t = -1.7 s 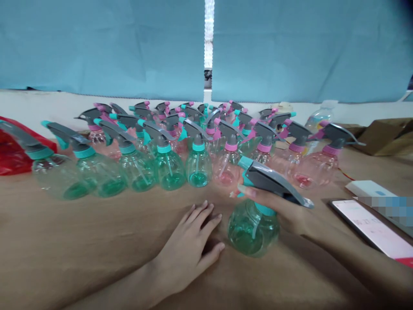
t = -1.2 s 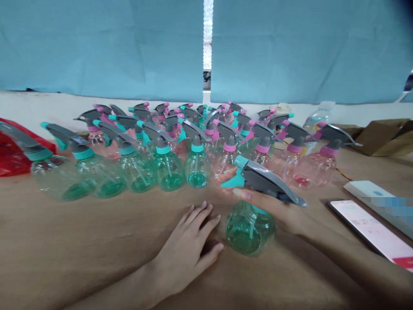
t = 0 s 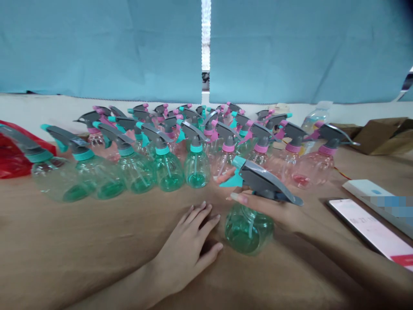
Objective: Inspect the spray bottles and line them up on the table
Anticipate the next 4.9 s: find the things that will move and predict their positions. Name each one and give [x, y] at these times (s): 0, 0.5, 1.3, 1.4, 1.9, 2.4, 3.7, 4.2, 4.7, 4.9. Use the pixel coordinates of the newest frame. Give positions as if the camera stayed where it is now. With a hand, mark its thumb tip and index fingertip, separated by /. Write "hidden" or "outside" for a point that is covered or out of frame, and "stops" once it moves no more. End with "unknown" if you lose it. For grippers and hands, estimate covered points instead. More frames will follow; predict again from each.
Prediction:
green spray bottle with gray and teal head: [252, 214] [253, 215] [252, 214] [253, 214] [252, 215] [253, 215] [255, 215] [254, 215] [254, 217] [241, 223]
right hand: [234, 203]/[226, 180] [235, 200]/[225, 181] [233, 196]/[223, 180] [233, 196]/[223, 178] [233, 198]/[224, 179] [234, 195]/[225, 179] [238, 191]/[233, 193] [234, 191]/[223, 172] [233, 194]/[224, 171] [222, 195]/[215, 175]

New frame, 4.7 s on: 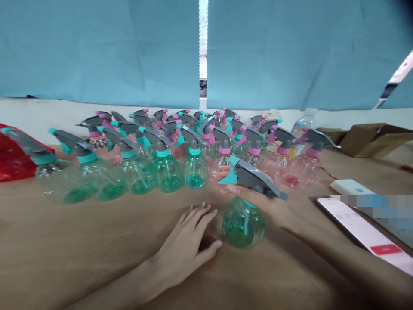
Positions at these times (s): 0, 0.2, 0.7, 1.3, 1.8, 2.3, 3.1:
green spray bottle with gray and teal head: [247, 209] [237, 213] [68, 264] outside [15, 189] [17, 179] [17, 179]
green spray bottle with gray and teal head: [56, 172] [56, 172] [56, 172] [56, 172] [57, 184] [30, 194] [203, 230]
left hand: [217, 242]/[218, 214] [219, 249]/[216, 209] [108, 281]/[92, 232] [2, 218]/outside [27, 198]/[10, 187] unknown
right hand: [229, 191]/[221, 171] [220, 192]/[213, 174] [0, 264]/[35, 223] outside/[15, 142] [22, 158]/[40, 158] outside/[17, 164] [193, 218]/[198, 200]

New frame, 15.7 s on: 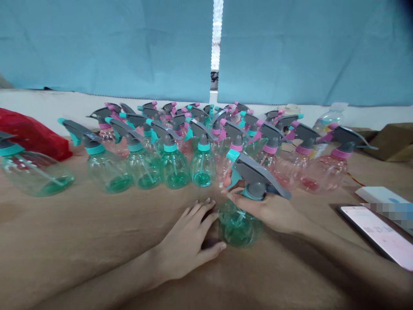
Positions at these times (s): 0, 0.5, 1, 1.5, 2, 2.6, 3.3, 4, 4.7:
green spray bottle with gray and teal head: [246, 208] [244, 208] [241, 210] [165, 234] [47, 218] [58, 181] [64, 167] stops
green spray bottle with gray and teal head: [104, 163] [104, 163] [104, 163] [104, 163] [104, 163] [102, 172] [87, 198] [203, 223] [244, 208]
left hand: [224, 247]/[222, 215] [224, 247]/[221, 208] [228, 244]/[221, 201] [182, 261]/[170, 208] [50, 240]/[41, 212] [67, 193]/[49, 179] [56, 213]/[48, 189] [203, 268]/[193, 213] [217, 251]/[215, 213]
right hand: [233, 197]/[224, 175] [230, 193]/[219, 195] [221, 195]/[216, 169] [125, 224]/[143, 205] [32, 216]/[66, 177] [75, 149]/[94, 145] [46, 166]/[73, 164] [181, 219]/[185, 183] [233, 187]/[220, 173]

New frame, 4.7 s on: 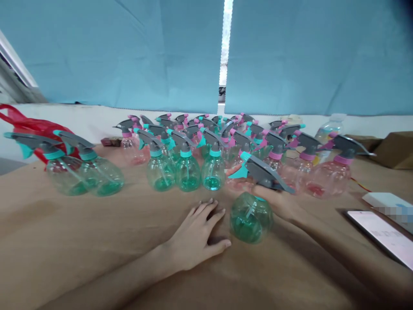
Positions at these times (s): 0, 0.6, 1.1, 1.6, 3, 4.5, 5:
right hand: [245, 185]/[233, 173] [244, 188]/[233, 173] [245, 189]/[240, 185] unknown

